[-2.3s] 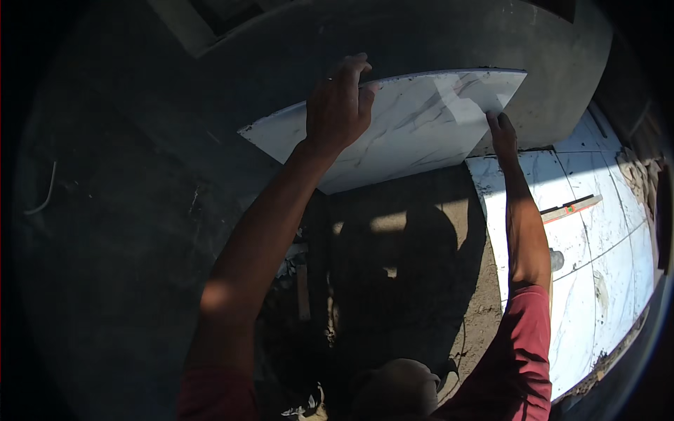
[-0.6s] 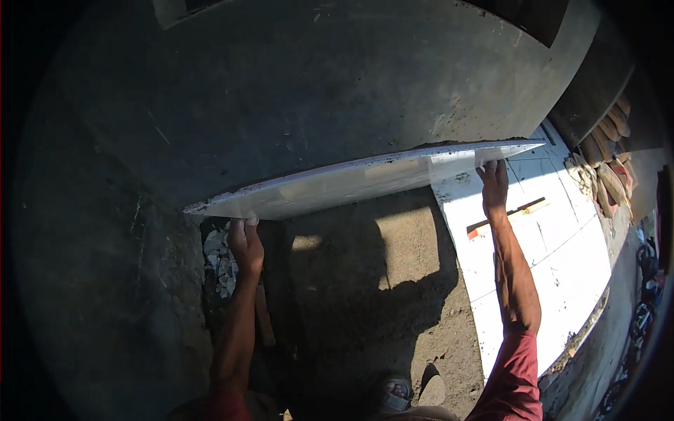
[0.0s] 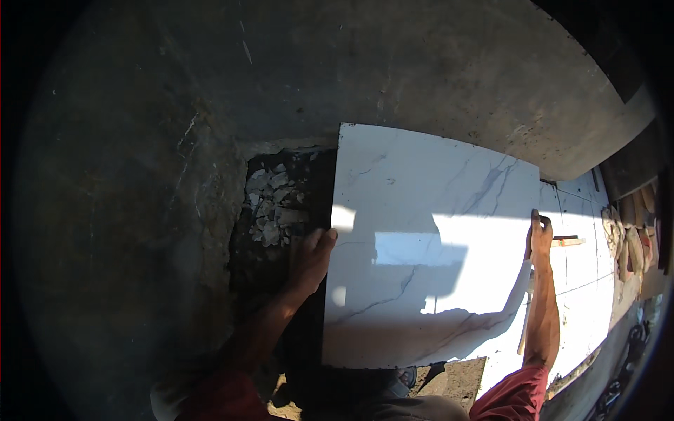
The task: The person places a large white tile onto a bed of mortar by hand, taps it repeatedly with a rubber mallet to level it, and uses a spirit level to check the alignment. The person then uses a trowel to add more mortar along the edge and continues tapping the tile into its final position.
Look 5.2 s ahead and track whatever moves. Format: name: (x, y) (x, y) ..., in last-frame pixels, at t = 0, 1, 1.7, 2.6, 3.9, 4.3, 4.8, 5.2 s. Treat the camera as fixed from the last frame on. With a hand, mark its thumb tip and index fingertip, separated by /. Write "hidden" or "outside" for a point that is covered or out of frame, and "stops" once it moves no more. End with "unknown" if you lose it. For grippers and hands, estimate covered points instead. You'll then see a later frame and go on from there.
large white marble-patterned tile: (432, 247) (409, 245) (411, 238) (431, 242) (423, 240) stops
rubber mallet with wooden handle: (526, 316) (526, 316) (526, 316) (526, 316) (495, 341) (451, 344) (455, 348) (488, 299)
left hand: (332, 231)/(330, 248) (334, 217)/(333, 227) (330, 216)/(327, 229) (321, 202)/(315, 213) (381, 324)/(399, 290) stops
right hand: (535, 211)/(535, 219) (490, 202)/(491, 204) (489, 202)/(486, 205) (475, 318)/(488, 308) (477, 373)/(470, 377) (446, 384)/(442, 381) (449, 380)/(443, 380) (471, 344)/(473, 334)

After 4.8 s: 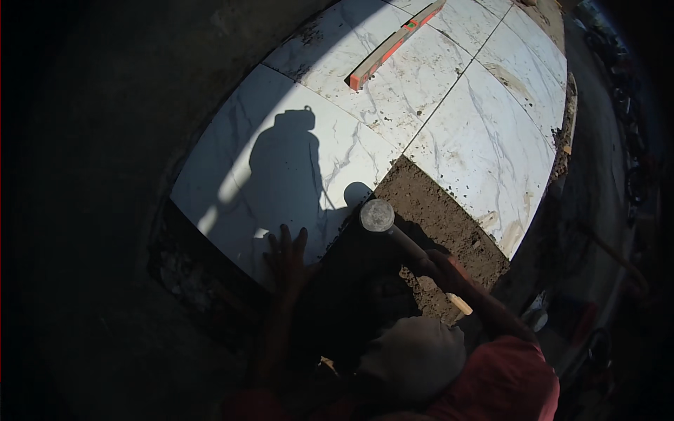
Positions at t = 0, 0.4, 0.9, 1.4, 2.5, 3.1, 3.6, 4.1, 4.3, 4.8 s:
rubber mallet with wooden handle: (392, 228) (350, 171) (295, 158) (255, 125) (187, 262) (245, 131) (298, 101) (352, 157) (352, 145) (362, 176)
left hand: (320, 266)/(303, 230) (319, 266)/(303, 230) (320, 265)/(305, 230) (323, 263)/(309, 227) (328, 254)/(304, 216) (327, 260)/(312, 225) (319, 265)/(305, 228) (320, 265)/(306, 228) (318, 264)/(304, 228) (325, 257)/(308, 221)
right hand: (420, 259)/(419, 259) (386, 222)/(386, 206) (348, 196)/(343, 169) (297, 157)/(304, 152) (206, 250)/(201, 249) (284, 169)/(284, 148) (333, 159)/(342, 156) (368, 194)/(378, 194) (369, 203)/(380, 203) (383, 214)/(393, 213)

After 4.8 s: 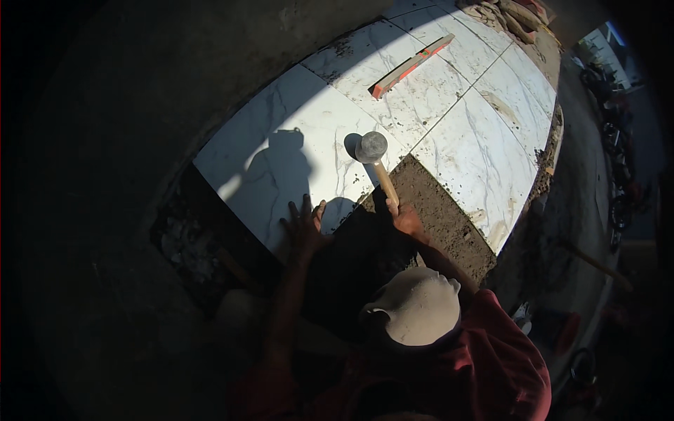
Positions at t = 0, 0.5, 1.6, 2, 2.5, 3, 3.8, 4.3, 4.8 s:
rubber mallet with wooden handle: (377, 162) (389, 142) (460, 109) (429, 126) (412, 133) (404, 151) (404, 165) (402, 100) (424, 116)
left hand: (331, 238)/(319, 203) (345, 204)/(327, 174) (350, 204)/(330, 169) (349, 205)/(329, 170) (351, 203)/(331, 169) (327, 188)/(331, 167) (342, 192)/(334, 160) (340, 192)/(332, 160) (335, 194)/(327, 161)
right hand: (391, 196)/(397, 199) (391, 196)/(395, 204) (425, 105)/(423, 102) (398, 124)/(397, 117) (396, 135)/(393, 131) (372, 153)/(368, 144) (385, 167)/(385, 159) (383, 109)/(386, 107) (392, 119)/(393, 107)

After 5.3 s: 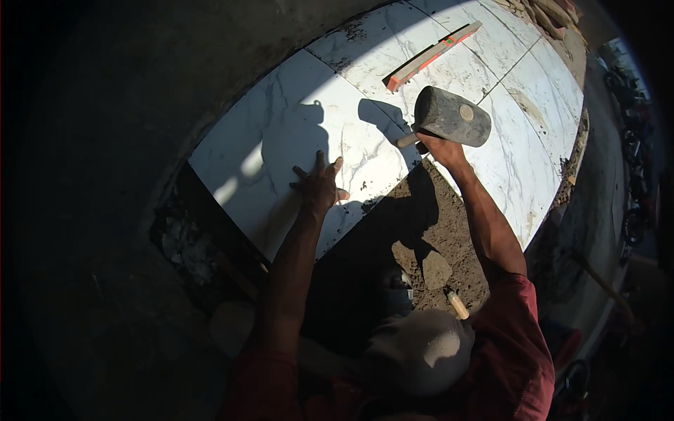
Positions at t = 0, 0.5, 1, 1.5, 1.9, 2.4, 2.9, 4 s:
rubber mallet with wooden handle: (439, 123) (436, 135) (440, 133) (425, 90) (376, 65) (344, 18) (322, 14) (445, 107)
left hand: (348, 195)/(339, 158) (347, 195)/(339, 158) (346, 195)/(338, 157) (347, 196)/(339, 158) (351, 197)/(343, 161) (354, 198)/(346, 160) (351, 200)/(343, 163) (325, 216)/(311, 175)
right hand: (418, 130)/(420, 124) (409, 134)/(408, 128) (423, 140)/(419, 134) (394, 93)/(388, 94) (357, 69)/(355, 73) (313, 35)/(313, 34) (288, 33)/(291, 36) (411, 105)/(400, 117)

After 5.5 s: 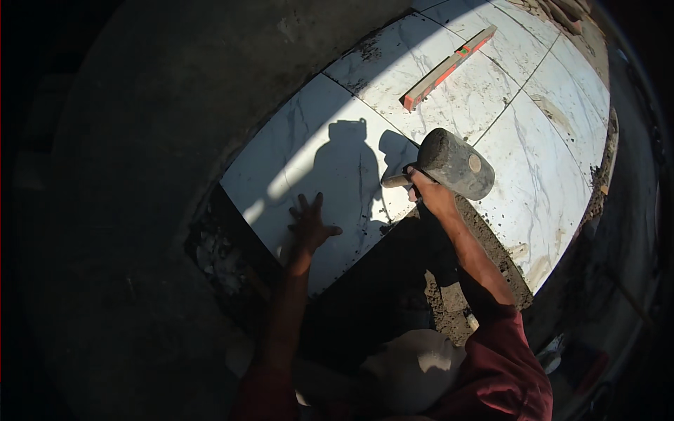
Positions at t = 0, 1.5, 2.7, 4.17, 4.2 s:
rubber mallet with wooden handle: (440, 168) (475, 129) (419, 168) (345, 256) (351, 258)
right hand: (410, 174)/(413, 178) (429, 134)/(425, 143) (389, 178)/(396, 178) (329, 255)/(330, 241) (328, 256)/(329, 242)

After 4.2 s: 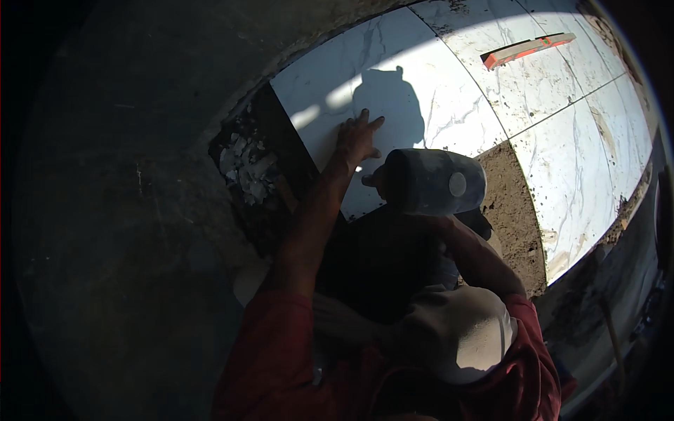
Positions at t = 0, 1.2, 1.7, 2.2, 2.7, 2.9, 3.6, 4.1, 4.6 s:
rubber mallet with wooden handle: (423, 182) (494, 68) (384, 70) (515, 93) (572, 167) (575, 163) (580, 166) stops
left hand: (377, 153)/(380, 119) (405, 177)/(404, 151) (401, 178)/(402, 155) (402, 177)/(401, 154) (387, 139)/(381, 123) (392, 121)/(388, 99) (506, 155)/(513, 129) (508, 162)/(516, 142) (508, 167)/(516, 146)
right hand: (389, 178)/(391, 165) (471, 70)/(471, 71) (365, 92)/(367, 91) (499, 113)/(502, 113) (563, 170)/(562, 180) (560, 166)/(570, 164) (591, 131)/(592, 135) (593, 115)/(595, 121) (612, 231)/(613, 233)

